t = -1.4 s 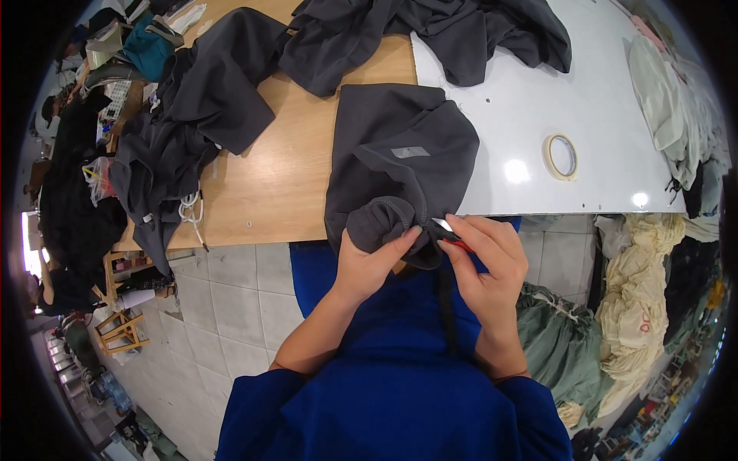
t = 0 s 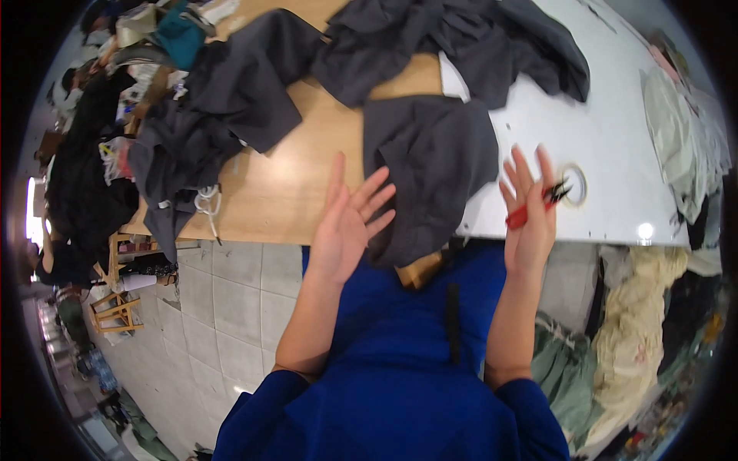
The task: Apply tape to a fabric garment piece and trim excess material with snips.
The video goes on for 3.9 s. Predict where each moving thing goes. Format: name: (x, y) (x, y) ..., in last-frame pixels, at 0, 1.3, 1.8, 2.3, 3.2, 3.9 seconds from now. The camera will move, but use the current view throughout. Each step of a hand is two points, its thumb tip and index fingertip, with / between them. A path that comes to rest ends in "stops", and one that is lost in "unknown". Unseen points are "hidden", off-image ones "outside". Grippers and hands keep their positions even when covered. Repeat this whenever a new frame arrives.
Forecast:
dark gray shorts: (424, 171) (464, 172) (407, 152) (391, 149) (414, 160) (428, 176)
red-handled thread snips: (536, 205) (540, 144) (479, 214) (504, 194) (486, 229) (459, 235)
left hand: (349, 189)/(363, 162) (452, 238)/(445, 195) (333, 190)/(313, 177) (342, 192)/(304, 153) (323, 180)/(349, 169) (337, 198)/(379, 185)
right hand: (540, 180)/(536, 154) (523, 133)/(511, 105) (466, 202)/(460, 186) (499, 197)/(496, 180) (481, 232)/(487, 205) (458, 242)/(457, 216)

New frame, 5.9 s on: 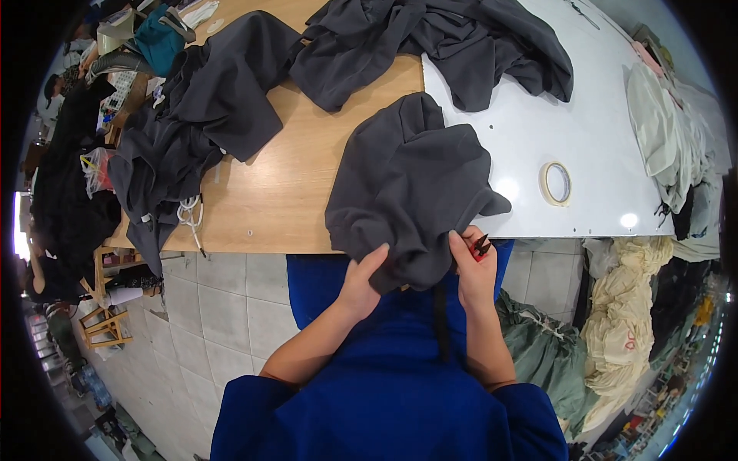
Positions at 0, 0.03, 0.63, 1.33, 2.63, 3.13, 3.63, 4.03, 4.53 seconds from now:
dark gray shorts: (412, 190) (411, 191) (409, 183) (403, 190) (381, 185) (384, 175) (382, 173) (397, 186) (399, 195)
red-handled thread snips: (479, 248) (478, 250) (455, 261) hidden (452, 244) (515, 166) (431, 236) (433, 257) (473, 294)
left hand: (385, 254)/(384, 226) (390, 251)/(391, 228) (408, 235)/(397, 207) (407, 251)/(403, 230) (290, 187)/(322, 174) (285, 179)/(311, 167) (347, 201)/(346, 187) (376, 228)/(392, 210) (381, 225)/(391, 206)
right hand: (448, 236)/(448, 236) (447, 238)/(447, 239) (447, 273)/(454, 249) (448, 265)/(445, 246) (443, 236)/(452, 217) (503, 162)/(507, 146) (417, 236)/(409, 219) (404, 245)/(407, 223) (434, 309)/(450, 266)

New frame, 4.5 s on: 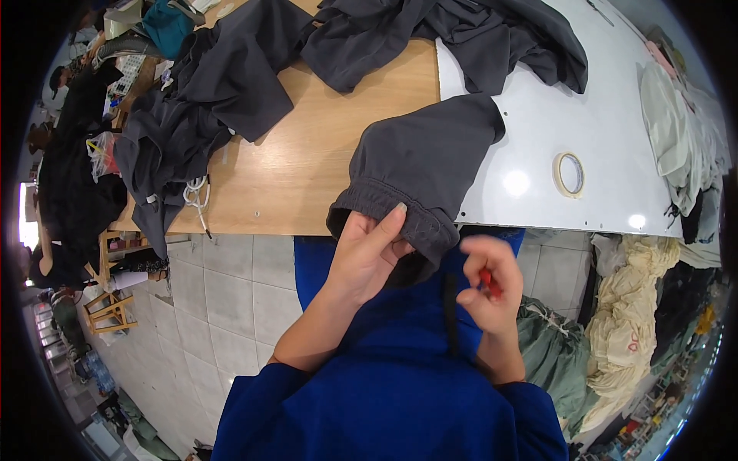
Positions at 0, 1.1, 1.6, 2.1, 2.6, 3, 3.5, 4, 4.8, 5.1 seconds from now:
red-handled thread snips: (487, 280) (473, 275) (480, 291) (478, 339) (474, 333) (501, 295) (485, 261) (486, 258) (483, 266) (487, 268)
left hand: (394, 206)/(404, 187) (414, 230)/(417, 206) (416, 228)/(423, 209) (415, 221)/(423, 202) (428, 242)/(431, 212) (423, 234)/(435, 212) (423, 237)/(436, 214) (433, 244)/(446, 221) (448, 251)/(444, 213) (452, 259)/(446, 215)
right hand: (446, 295)/(464, 250) (446, 247)/(457, 227) (446, 260)/(453, 244) (438, 324)/(444, 310) (448, 312)/(445, 306) (473, 340)/(482, 259) (474, 268)/(488, 238) (480, 263)/(489, 239) (473, 275)/(489, 247) (481, 274)/(493, 248)

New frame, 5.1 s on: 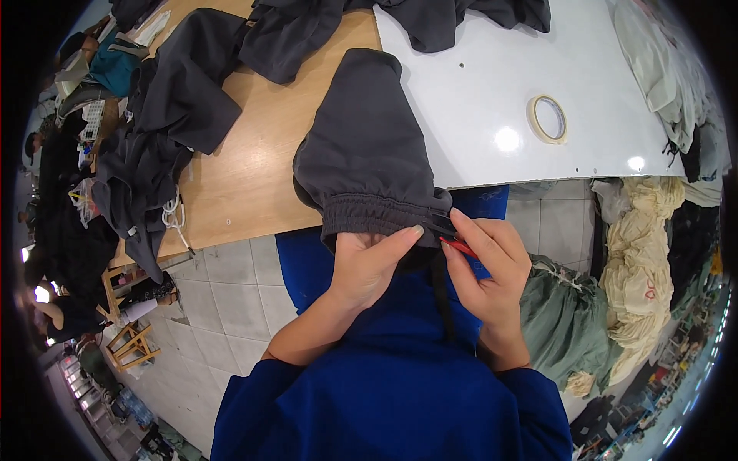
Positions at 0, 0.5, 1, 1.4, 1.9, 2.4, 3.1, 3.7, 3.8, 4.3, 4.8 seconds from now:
red-handled thread snips: (454, 239) (449, 238) (454, 237) (454, 237) (483, 255) (408, 349) (458, 295) (472, 277) (469, 250) (469, 243) (466, 243)
left hand: (412, 234)/(399, 187) (412, 232)/(398, 185) (415, 240)/(399, 185) (415, 241)/(400, 184) (379, 210)/(408, 188) (362, 192)/(396, 168) (381, 205)/(403, 178) (390, 211)/(399, 183) (393, 213)/(401, 183) (399, 222)/(403, 188) (401, 225)/(400, 189)
right hand: (452, 246)/(455, 215) (448, 247)/(452, 215) (448, 245)/(458, 213) (452, 245)/(458, 222) (448, 257)/(461, 219) (387, 335)/(394, 317) (413, 289)/(425, 256) (430, 306)/(452, 248) (440, 272)/(466, 226) (450, 246)/(468, 214) (448, 245)/(467, 213)

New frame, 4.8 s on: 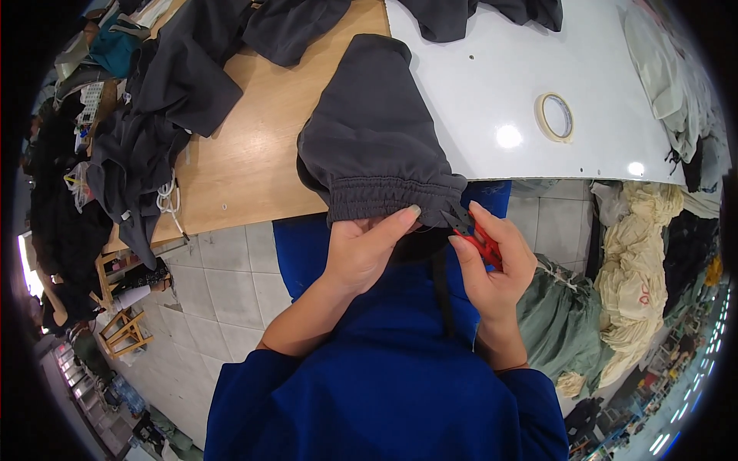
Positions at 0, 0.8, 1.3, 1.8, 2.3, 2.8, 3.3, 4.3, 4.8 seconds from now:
dark gray shorts: (376, 138) (378, 143) (377, 141) (378, 139) (378, 140) (370, 139) (368, 138) (356, 146) (358, 146)
red-handled thread snips: (473, 236) (466, 240) (467, 247) (476, 241) (406, 311) (458, 219) (468, 232) (437, 238) (463, 242)
left hand: (407, 215)/(407, 178) (404, 215)/(409, 185) (401, 211)/(408, 183) (401, 207)/(413, 182) (372, 182)/(412, 167) (362, 181)/(389, 156) (356, 188)/(386, 166) (391, 232)/(387, 186) (391, 233)/(387, 184)
right hand: (453, 238)/(475, 205) (451, 246)/(469, 213) (450, 254)/(469, 221) (453, 251)/(473, 218) (410, 288)/(398, 273) (447, 213)/(453, 173) (461, 211)/(464, 181) (427, 250)/(436, 216) (426, 264)/(452, 202)

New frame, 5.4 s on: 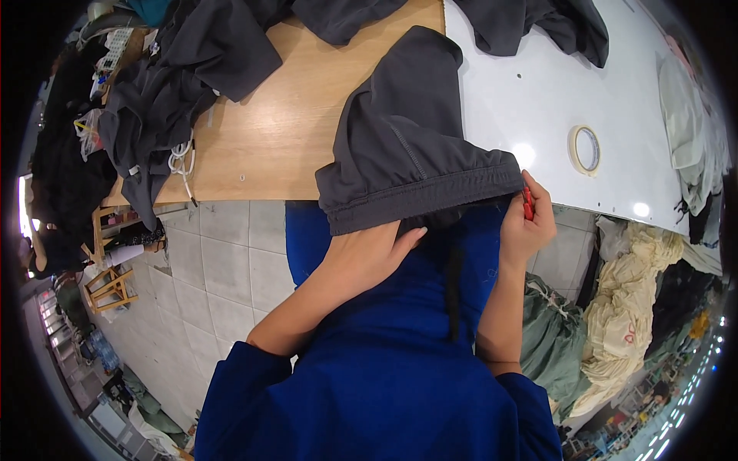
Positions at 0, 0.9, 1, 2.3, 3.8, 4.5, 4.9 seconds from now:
dark gray shorts: (406, 141) (404, 137) (404, 136) (395, 153) (386, 149) stops
red-handled thread snips: (527, 204) (514, 200) (512, 202) (510, 166) (448, 212) (447, 273) (459, 234)
left hand: (419, 232)/(410, 201) (419, 289)/(436, 252) (417, 266)/(423, 226) (414, 201)/(424, 192) (413, 223)/(413, 215) (390, 199)/(396, 190) (399, 214)/(409, 209)
right hand: (518, 194)/(526, 174) (497, 190)/(502, 175) (497, 191)/(502, 175) (493, 161)/(481, 157) (431, 212)/(437, 192) (426, 253)/(437, 245) (421, 225)/(434, 197)

